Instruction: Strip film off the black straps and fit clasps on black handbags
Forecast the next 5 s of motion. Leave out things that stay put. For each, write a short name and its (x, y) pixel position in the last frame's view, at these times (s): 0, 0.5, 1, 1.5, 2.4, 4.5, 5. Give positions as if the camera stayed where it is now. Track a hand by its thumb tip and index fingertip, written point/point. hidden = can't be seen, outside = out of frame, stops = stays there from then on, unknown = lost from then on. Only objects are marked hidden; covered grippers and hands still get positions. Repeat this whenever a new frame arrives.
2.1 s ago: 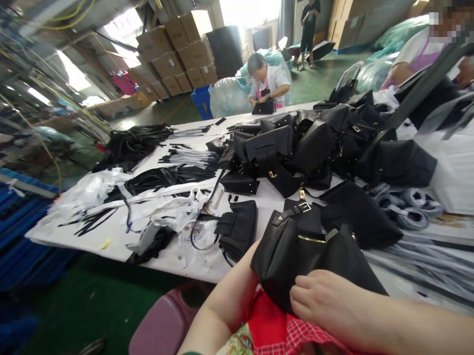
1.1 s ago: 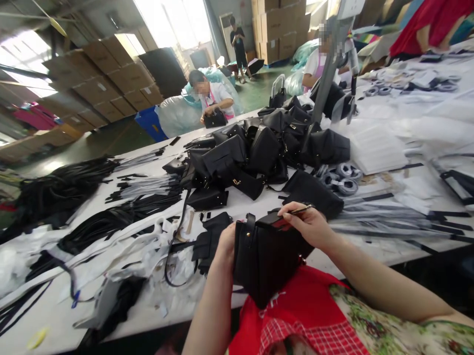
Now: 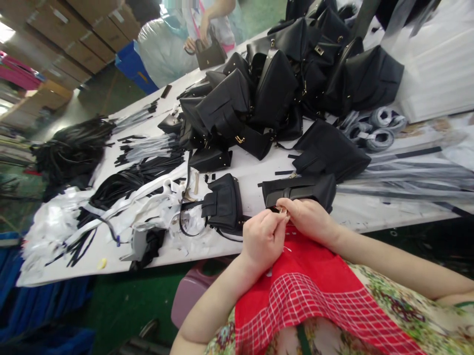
black handbag with gold clasp: (300, 194) (287, 198) (287, 198) (285, 197) (286, 195) (314, 21) (314, 21)
black handbag with gold clasp: (331, 152) (331, 152) (331, 152) (331, 152) (331, 152) (271, 193) (299, 145)
left hand: (284, 219)/(286, 223) (251, 203)/(252, 209) (268, 216)/(272, 215) (285, 223)/(287, 227) unknown
right hand: (285, 211)/(278, 207) (283, 218)/(280, 204) (280, 219)/(276, 205) (285, 221)/(276, 205) (287, 165)/(283, 164) (298, 198)/(286, 197) (317, 153)/(320, 139)

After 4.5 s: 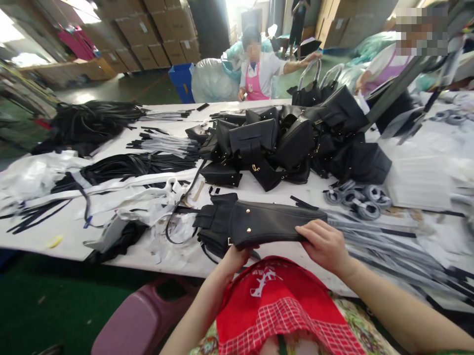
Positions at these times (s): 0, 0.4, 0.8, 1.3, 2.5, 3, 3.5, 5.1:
black handbag with gold clasp: (274, 224) (308, 192) (315, 200) (311, 206) (265, 231) (272, 226) (270, 228) (322, 176)
black handbag with gold clasp: (215, 222) (215, 222) (215, 222) (215, 222) (215, 222) (215, 222) (215, 222) (251, 213)
left hand: (254, 248)/(255, 252) (243, 232)/(249, 232) (248, 220)/(254, 211) (251, 215)/(257, 218) (272, 227)/(269, 244) (270, 228)/(270, 244) (277, 227)/(276, 241) unknown
right hand: (304, 235)/(294, 231) (328, 203)/(331, 193) (335, 204)/(334, 195) (330, 207)/(327, 203) (285, 234)/(280, 221) (281, 222)/(276, 224) (281, 240)/(275, 222) (239, 207)/(249, 203)

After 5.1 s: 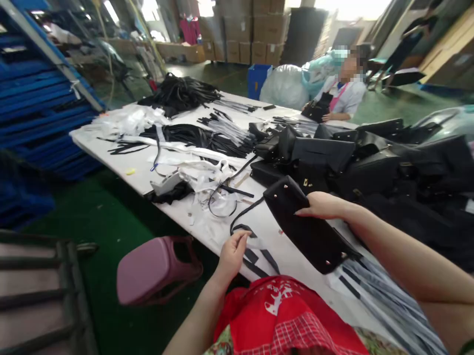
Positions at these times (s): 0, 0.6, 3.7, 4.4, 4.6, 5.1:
black handbag with gold clasp: (305, 225) (378, 326) outside (434, 306) (425, 305) (420, 310)
right hand: (295, 214)/(304, 215) (332, 299)/(331, 298) unknown

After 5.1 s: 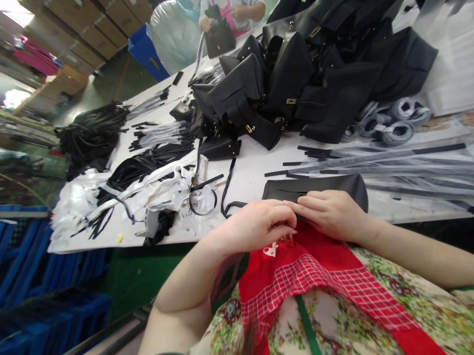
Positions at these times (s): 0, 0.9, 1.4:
left hand: (294, 231)/(294, 232) (289, 222)/(295, 223) (291, 223)/(292, 227)

